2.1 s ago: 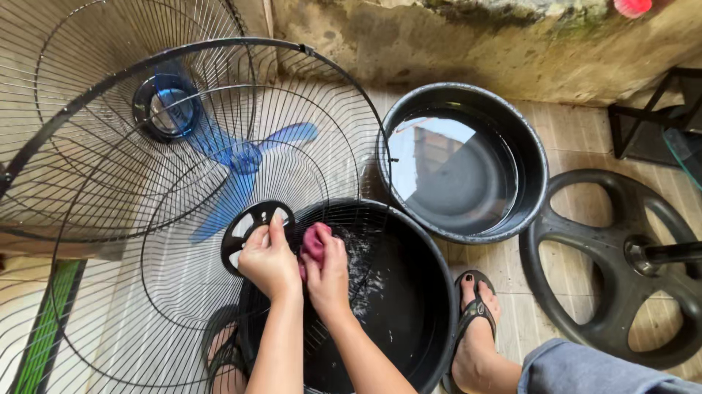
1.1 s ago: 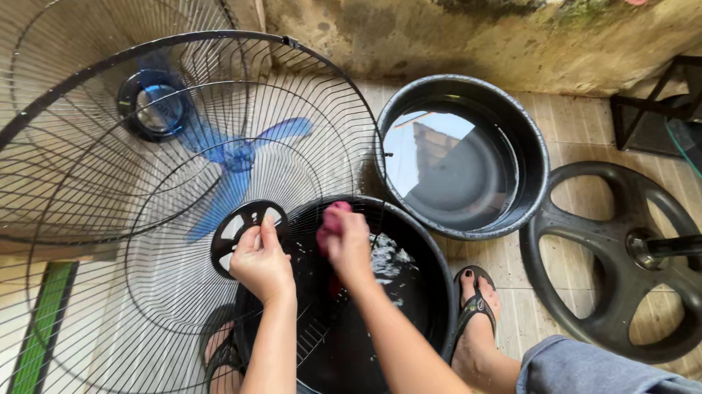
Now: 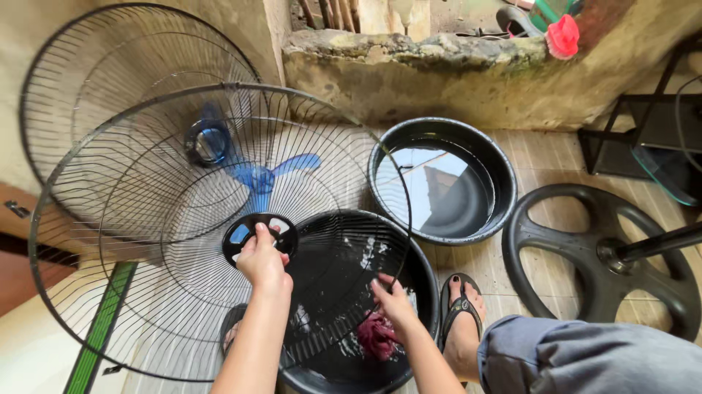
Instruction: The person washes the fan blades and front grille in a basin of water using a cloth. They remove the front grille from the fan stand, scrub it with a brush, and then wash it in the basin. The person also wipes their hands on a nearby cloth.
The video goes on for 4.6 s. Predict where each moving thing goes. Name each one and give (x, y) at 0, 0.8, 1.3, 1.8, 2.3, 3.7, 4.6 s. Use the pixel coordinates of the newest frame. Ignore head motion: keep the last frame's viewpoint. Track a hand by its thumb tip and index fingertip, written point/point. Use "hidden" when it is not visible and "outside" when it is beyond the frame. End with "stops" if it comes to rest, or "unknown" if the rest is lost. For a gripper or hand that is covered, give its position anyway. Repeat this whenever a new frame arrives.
black wire fan grille with slotted hub: (246, 233) (266, 233) (263, 233) (266, 235) (273, 239) (265, 242) (235, 229)
maroon cloth: (377, 336) (377, 336) (377, 336) (374, 330) (331, 248) (357, 272) (369, 303)
left hand: (260, 222)/(277, 227) (273, 241)/(264, 233) (285, 229)/(272, 234) (277, 239)/(276, 240) (287, 237)/(285, 242) (287, 236)/(279, 243) (251, 219)/(228, 233)
right hand: (373, 281)/(378, 279) (405, 173)/(401, 174) (395, 252)/(407, 245) (385, 318)/(380, 311) (314, 263)/(330, 232) (360, 266)/(363, 251) (382, 315)/(384, 295)

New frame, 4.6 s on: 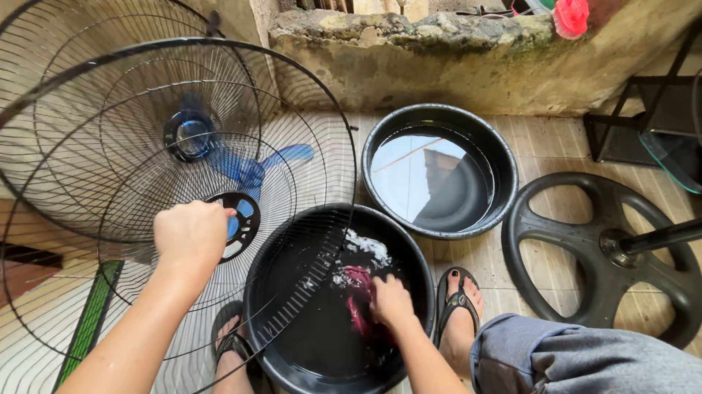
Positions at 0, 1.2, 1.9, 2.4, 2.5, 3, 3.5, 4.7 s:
black wire fan grille with slotted hub: (217, 222) (275, 244) (275, 253) (260, 224) (260, 221) (258, 217) (265, 229) (266, 227)
maroon cloth: (360, 295) (346, 264) (356, 271) (365, 290) (363, 289) (383, 305) (349, 288) (356, 307)
left hand: (234, 211)/(210, 226) (285, 260)/(273, 267) (285, 267)/(273, 275) (269, 228)/(255, 247) (268, 225)/(253, 243) (264, 225)/(253, 243) (271, 238)/(264, 254) (273, 235)/(264, 251)
right hand: (374, 305)/(376, 285) (323, 236)/(326, 219) (332, 247)/(342, 229) (390, 290)/(394, 268) (367, 299)/(370, 272) (364, 323)/(359, 301) (333, 283)/(332, 273) (387, 291)/(380, 281)

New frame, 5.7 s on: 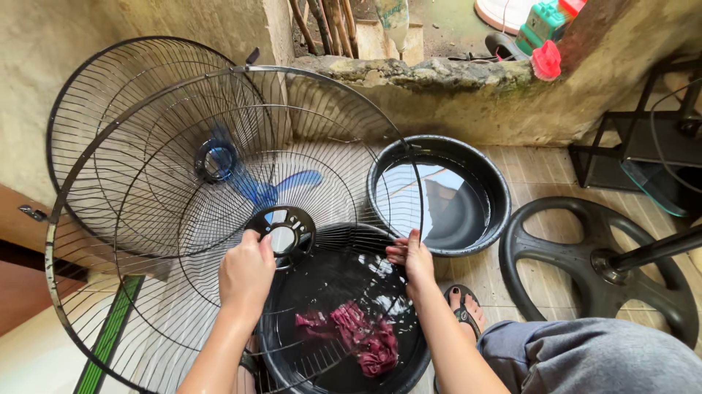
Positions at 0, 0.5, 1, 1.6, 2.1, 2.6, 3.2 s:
black wire fan grille with slotted hub: (263, 230) (266, 227) (261, 224) (248, 235) (266, 251) (273, 259) (270, 267)
maroon cloth: (356, 333) (356, 333) (356, 333) (356, 333) (347, 309) (347, 282) (354, 295)
left hand: (268, 237)/(258, 243) (297, 227)/(269, 221) (278, 218)/(261, 228) (258, 228)/(244, 248) (279, 247)/(267, 265) (286, 254)/(275, 272) (288, 258)/(279, 273)
right hand: (417, 230)/(396, 243) (428, 195)/(409, 210) (396, 151)/(385, 168) (353, 336)/(360, 301) (352, 311)/(345, 305) (320, 274)/(329, 260) (361, 292)/(357, 269)

